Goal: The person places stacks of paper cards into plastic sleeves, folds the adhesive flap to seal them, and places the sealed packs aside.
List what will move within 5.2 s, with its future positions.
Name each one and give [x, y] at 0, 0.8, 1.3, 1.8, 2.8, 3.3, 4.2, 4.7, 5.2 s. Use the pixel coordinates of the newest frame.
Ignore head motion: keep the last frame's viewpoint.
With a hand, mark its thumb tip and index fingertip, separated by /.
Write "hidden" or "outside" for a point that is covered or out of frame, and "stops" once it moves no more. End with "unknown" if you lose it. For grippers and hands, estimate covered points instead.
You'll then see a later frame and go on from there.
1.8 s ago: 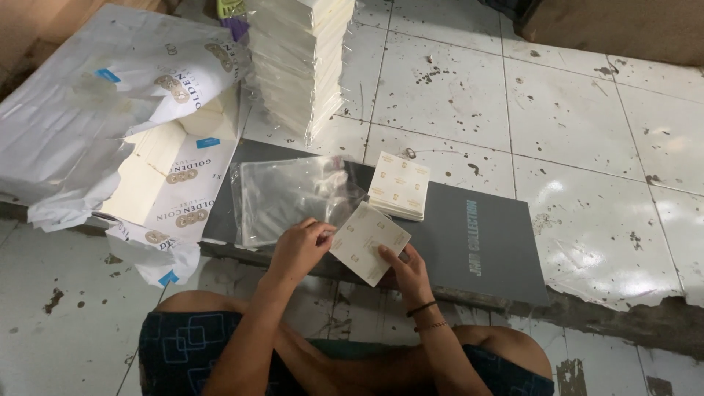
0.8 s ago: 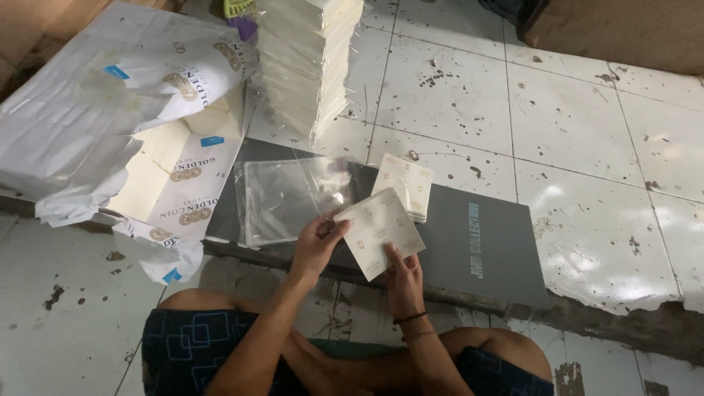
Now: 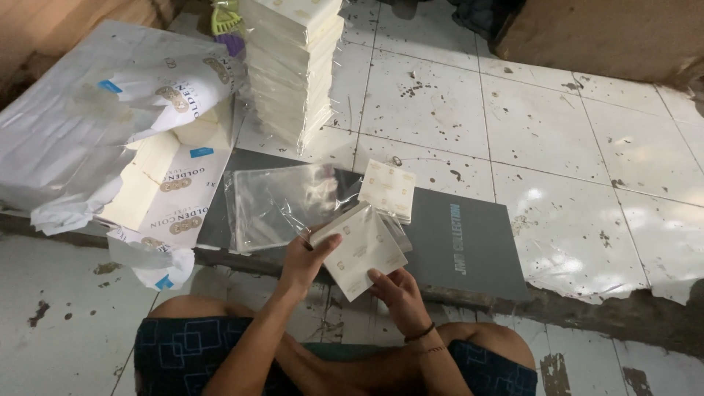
stack of cream cards with gold logos: [359, 251] [377, 258] [389, 262] [384, 294] [458, 242] [453, 242] [458, 244] [444, 255] [430, 251]
clear plastic sleeve with adhesive flap: [357, 233] [384, 248] [393, 254] [394, 284] [463, 234] [457, 236] [462, 238] [449, 245] [432, 241]
left hand: [339, 238]/[337, 231] [359, 252]/[358, 241] [380, 288]/[373, 277] [385, 277]/[373, 268] [447, 253]/[431, 213] [469, 263]/[445, 225] [453, 229]/[442, 222] [427, 211]/[426, 214] [413, 192]/[406, 197]
right hand: [374, 272]/[368, 260] [395, 285]/[386, 265] [402, 286]/[410, 306] [410, 301]/[401, 296] [468, 262]/[469, 235] [460, 266]/[484, 228] [492, 242]/[489, 235] [487, 229]/[483, 229] [471, 217]/[461, 218]

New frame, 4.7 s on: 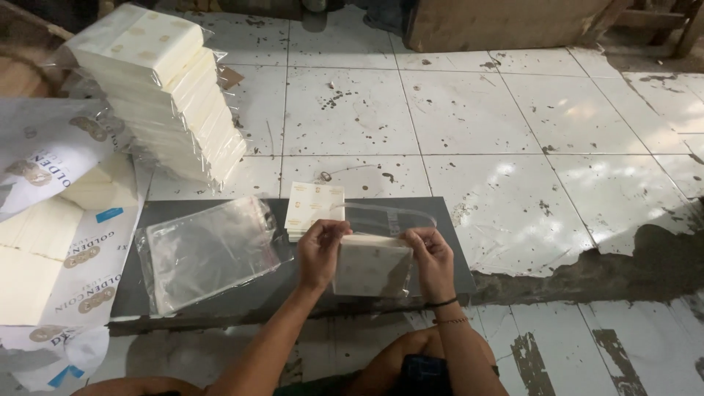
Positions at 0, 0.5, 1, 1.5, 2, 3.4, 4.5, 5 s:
stack of cream cards with gold logos: [372, 265] [368, 261] [368, 262] [366, 262] [369, 260] [354, 252] stops
clear plastic sleeve with adhesive flap: [375, 254] [368, 250] [367, 252] [365, 253] [368, 251] [354, 246] stops
left hand: [345, 223]/[347, 226] [336, 205]/[333, 210] [337, 210]/[336, 209] [333, 212]/[334, 208] [330, 211]/[331, 213] [318, 244]/[309, 227] [337, 259]/[330, 243] [349, 270]/[332, 249]
right hand: [407, 229]/[406, 230] [402, 216]/[394, 219] [385, 206]/[386, 198] [336, 204]/[341, 209] [402, 188]/[401, 187] [392, 236]/[389, 233] [372, 261]/[381, 231] [359, 266]/[368, 231]

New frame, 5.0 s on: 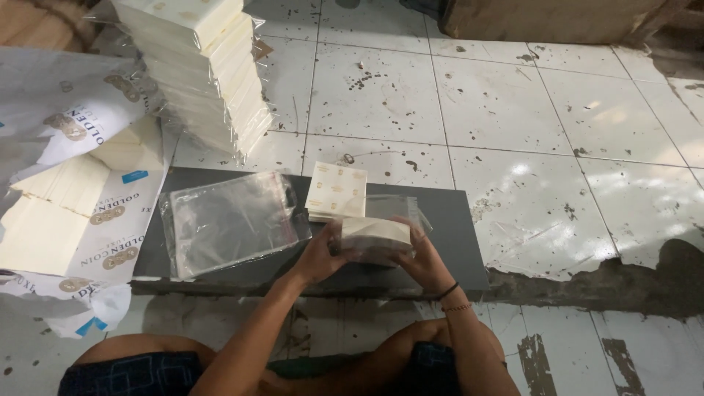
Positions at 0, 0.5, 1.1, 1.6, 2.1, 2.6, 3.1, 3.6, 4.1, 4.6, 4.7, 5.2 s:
stack of cream cards with gold logos: [375, 238] [367, 242] [371, 242] [372, 246] [371, 244] [377, 239] [381, 261] [432, 254] [431, 251] stops
clear plastic sleeve with adhesive flap: [377, 230] [371, 232] [373, 234] [378, 236] [376, 236] [381, 233] [385, 251] [433, 243] [432, 241] [431, 240] [431, 245] [434, 238]
left hand: [369, 257]/[352, 235] [366, 256]/[351, 235] [366, 257]/[354, 237] [367, 261]/[354, 235] [373, 252]/[355, 235] [367, 249]/[357, 220] [366, 237]/[362, 227] [416, 214]/[410, 222] [406, 200]/[401, 209] [403, 200]/[399, 207] [397, 200]/[395, 207] [417, 204]/[398, 200]
right hand: [379, 254]/[390, 220] [386, 227]/[380, 223] [360, 236]/[366, 233] [350, 246]/[362, 240] [357, 247]/[368, 237] [399, 263]/[417, 211] [402, 238]/[403, 234] [456, 230]/[453, 232] [469, 218]/[467, 224] [474, 218]/[469, 222] [474, 218]/[469, 222] [467, 212]/[465, 211]

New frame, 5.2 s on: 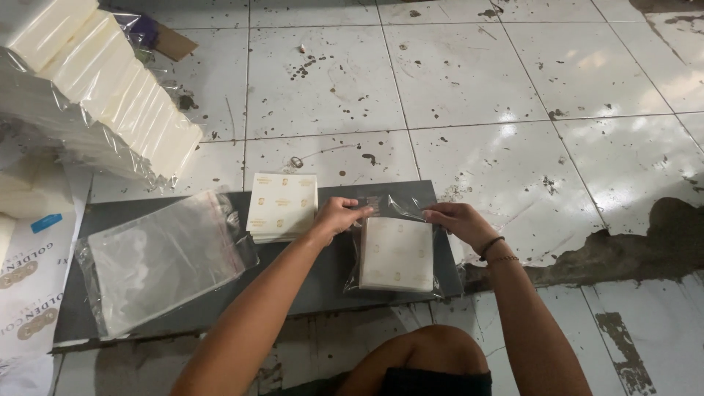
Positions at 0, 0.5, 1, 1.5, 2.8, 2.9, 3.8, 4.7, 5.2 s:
stack of cream cards with gold logos: [396, 254] [396, 254] [395, 255] [395, 254] [396, 266] [394, 264] [378, 268] [367, 273] [361, 286]
clear plastic sleeve with adhesive flap: [396, 245] [395, 244] [394, 248] [393, 246] [396, 266] [394, 264] [378, 266] [367, 273] [361, 286]
left hand: [372, 210]/[354, 205] [371, 211]/[362, 207] [361, 210]/[360, 207] [356, 201]/[359, 203] [356, 241]/[342, 237] [353, 245]/[341, 241] [359, 253]/[329, 235] [355, 289]/[346, 252] [334, 294]/[316, 271]
right hand: [428, 212]/[427, 209] [424, 216]/[426, 219] [432, 221]/[432, 217] [436, 209]/[433, 213] [438, 244]/[438, 238] [436, 250]/[435, 243] [401, 269]/[411, 240] [381, 287]/[393, 248] [380, 290]/[391, 293]

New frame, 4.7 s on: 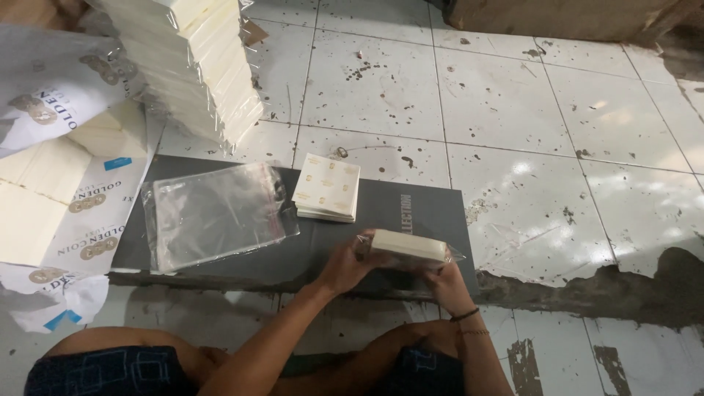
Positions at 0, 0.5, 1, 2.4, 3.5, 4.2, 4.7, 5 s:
stack of cream cards with gold logos: [407, 250] [402, 259] [263, 241] outside hidden hidden hidden hidden
clear plastic sleeve with adhesive flap: [407, 250] [402, 259] [263, 241] outside hidden hidden hidden hidden
clear plastic sleeve with adhesive flap: hidden hidden hidden [214, 207] [208, 209] [190, 215] [192, 243] [231, 237]
left hand: [394, 262]/[388, 231] [377, 261]/[360, 242] [235, 234]/[239, 233] [243, 237]/[225, 205] [207, 255]/[212, 226] [215, 245]/[205, 223] [137, 202]/[181, 201] [210, 220]/[213, 211]
right hand: [411, 269]/[426, 238] [411, 271]/[419, 277] [312, 262]/[293, 259] outside/[213, 13] [271, 215]/[281, 219] [266, 177]/[266, 176] [242, 243]/[234, 244] [289, 220]/[287, 205]

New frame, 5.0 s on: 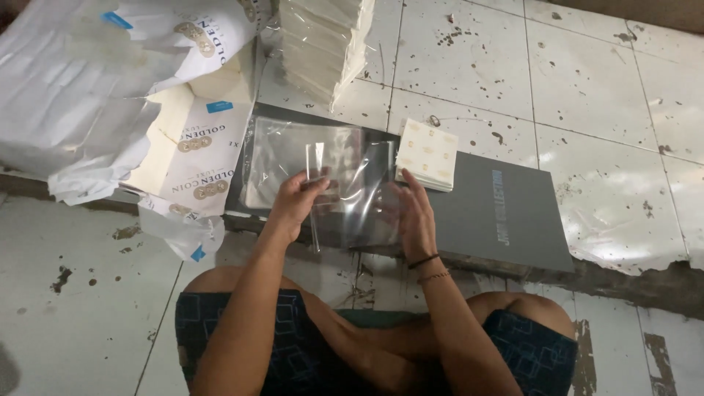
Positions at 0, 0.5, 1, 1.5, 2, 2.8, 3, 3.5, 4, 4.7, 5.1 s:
clear plastic sleeve with adhesive flap: [352, 198] [360, 189] [361, 192] [361, 197] [355, 201] [394, 186] stops
left hand: [335, 179]/[329, 170] [339, 169]/[314, 144] [365, 184]/[347, 181] [360, 192]/[348, 175] [345, 183]/[340, 181] [423, 143]/[398, 142] [421, 149]/[401, 150] [420, 144]/[400, 147] [413, 147]/[398, 147] [414, 149]/[399, 148] [418, 144]/[396, 142]
right hand: [409, 187]/[402, 172] [374, 194]/[375, 197] [353, 195]/[356, 197] [372, 196]/[367, 194] [370, 196]/[371, 195] [450, 175]/[450, 163] [442, 163]/[451, 166] [440, 152]/[446, 159] [447, 151]/[453, 159] [446, 147]/[463, 155] [443, 154]/[449, 156]

